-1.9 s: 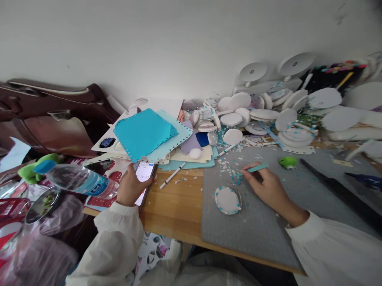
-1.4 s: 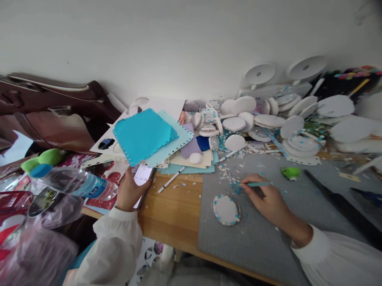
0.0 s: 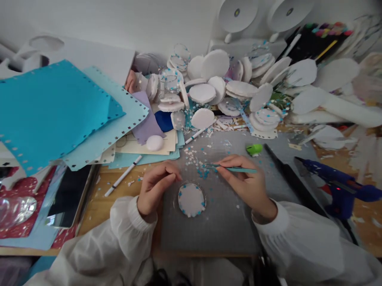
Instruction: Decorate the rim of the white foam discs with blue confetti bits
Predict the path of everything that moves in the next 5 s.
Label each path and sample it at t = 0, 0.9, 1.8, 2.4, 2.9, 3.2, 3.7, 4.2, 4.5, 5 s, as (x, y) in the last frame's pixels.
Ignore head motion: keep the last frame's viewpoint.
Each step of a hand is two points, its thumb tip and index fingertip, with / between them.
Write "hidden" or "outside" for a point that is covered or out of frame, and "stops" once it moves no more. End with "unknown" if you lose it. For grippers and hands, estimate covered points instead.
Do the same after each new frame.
teal tweezers: (234, 169) (292, 180) (288, 159) (244, 172) (228, 172) (247, 173) (227, 176) (244, 169) (244, 167) (232, 190)
white foam disc with blue confetti rim: (191, 199) (191, 199) (189, 197) (185, 197) (185, 189) (185, 181) stops
blue confetti bit: hidden hidden hidden hidden hidden hidden hidden hidden (214, 172) (203, 204)
left hand: (176, 176)/(180, 182) (193, 183)/(190, 179) (180, 186)/(173, 182) (191, 195)/(195, 174) (186, 206)/(194, 163) (191, 201)/(189, 156) (190, 205)/(184, 180) (185, 201)/(180, 181) (185, 198)/(183, 188) (197, 219)/(194, 211)
right hand: (219, 170)/(222, 169) (264, 171)/(273, 172) (275, 155)/(285, 158) (228, 170)/(233, 171) (217, 171)/(220, 173) (229, 172)/(235, 173) (217, 174)/(220, 177) (228, 168)/(235, 169) (235, 165)/(239, 166) (228, 191)/(233, 189)

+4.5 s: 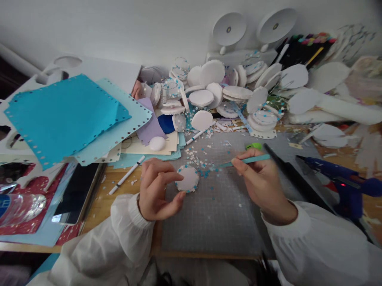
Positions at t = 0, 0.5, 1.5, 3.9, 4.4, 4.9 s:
teal tweezers: (242, 162) (230, 183) (228, 187) (204, 261) (197, 253) (200, 230)
blue hot glue gun: (344, 179) (344, 179) (344, 179) (344, 179) (346, 181) outside
blue confetti bit: (214, 168) (203, 197) (201, 204) (196, 213) (197, 212) (206, 199)
left hand: (184, 190)/(183, 180) (196, 210)/(193, 203) (202, 208)/(213, 212) (211, 238)/(211, 257) (208, 240)/(199, 256) (214, 222)/(191, 232)
right hand: (233, 160)/(237, 161) (226, 183)/(232, 182) (222, 189)/(228, 187) unknown

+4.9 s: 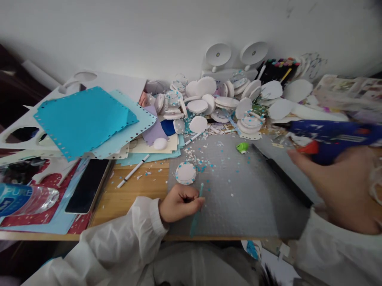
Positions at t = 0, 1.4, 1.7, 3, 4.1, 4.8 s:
teal tweezers: (198, 208) (198, 199) (198, 200) (200, 201) (198, 206) (198, 217)
blue hot glue gun: (328, 137) (243, 166) (243, 166) (247, 167) (304, 153) (313, 165)
blue confetti bit: (202, 184) (204, 187) (204, 187) (203, 186) (202, 184) (204, 196)
left hand: (208, 200)/(190, 212) (202, 202)/(185, 202) (203, 203)/(184, 203) (204, 200)/(194, 212) (206, 198)/(196, 214) (210, 209)/(191, 218)
right hand: (286, 152)/(314, 147) (233, 174)/(237, 169) (233, 173)/(237, 170) (235, 176)/(238, 169) (269, 158)/(296, 152) unknown

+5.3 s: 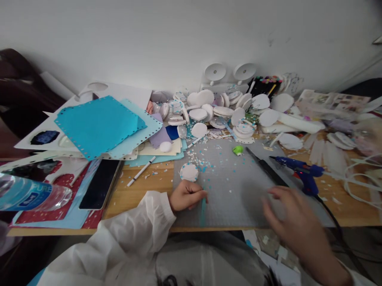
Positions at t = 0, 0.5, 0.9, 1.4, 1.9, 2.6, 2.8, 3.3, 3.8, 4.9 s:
teal tweezers: (203, 207) (205, 199) (221, 198) (225, 179) (221, 173) (218, 174) (218, 173) (217, 173) stops
blue confetti bit: (205, 185) (203, 181) (201, 178) (203, 172) (200, 174) (197, 176) stops
left hand: (211, 192)/(203, 207) (207, 180)/(195, 198) (202, 200)/(202, 199) (196, 191)/(199, 183) (193, 181)/(192, 179) stops
right hand: (264, 200)/(268, 193) (203, 194)/(202, 194) (215, 192)/(222, 202) (219, 174)/(223, 176) (215, 168)/(220, 171) (213, 169)/(218, 172) (213, 168)/(217, 171) (212, 168)/(217, 170) (212, 167)/(216, 170) (214, 164)/(218, 167)

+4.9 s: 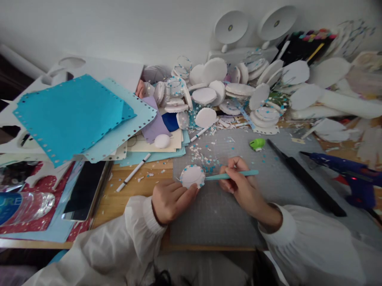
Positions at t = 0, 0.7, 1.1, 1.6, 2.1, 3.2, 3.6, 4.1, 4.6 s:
teal tweezers: (232, 176) (241, 166) (233, 178) (261, 157) (253, 161) (239, 168) (231, 170) (244, 168) (240, 180)
white foam disc with blue confetti rim: (193, 177) (198, 169) (200, 175) (196, 174) (186, 168) (185, 170) stops
left hand: (195, 190)/(197, 188) (198, 189)/(195, 184) (200, 191)/(200, 183) (196, 187)/(196, 183) (189, 181)/(189, 180) (188, 179)/(182, 153) (191, 186)/(183, 162) (208, 196)/(211, 197) (210, 190)/(217, 192)
right hand: (225, 168)/(230, 171) (239, 160)/(242, 161) (232, 168)/(231, 169) (254, 152)/(261, 155) (248, 157)/(254, 159) (229, 168)/(230, 167) (223, 172)/(221, 174) (233, 170)/(234, 173) (228, 183)/(229, 185)

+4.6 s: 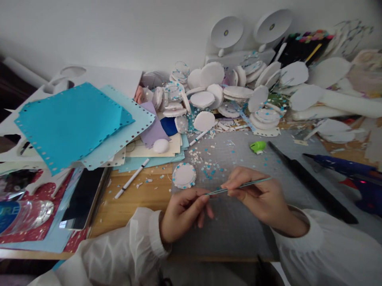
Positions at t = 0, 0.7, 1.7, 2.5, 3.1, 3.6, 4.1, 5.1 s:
teal tweezers: (240, 186) (246, 169) (230, 195) (237, 193) (255, 170) (259, 170) (254, 169) (252, 170)
left hand: (209, 197)/(217, 199) (209, 199)/(212, 196) (213, 202)/(208, 204) (214, 203)/(209, 203) (223, 187)/(209, 189) (211, 185)/(211, 179) (214, 183)/(218, 177) (190, 197)/(201, 165)
right hand: (228, 190)/(229, 192) (240, 170)/(239, 171) (214, 200)/(211, 201) (218, 192)/(219, 195) (237, 167)/(234, 169) (239, 169)/(234, 170) (233, 169)/(230, 171) (231, 171)/(229, 174)

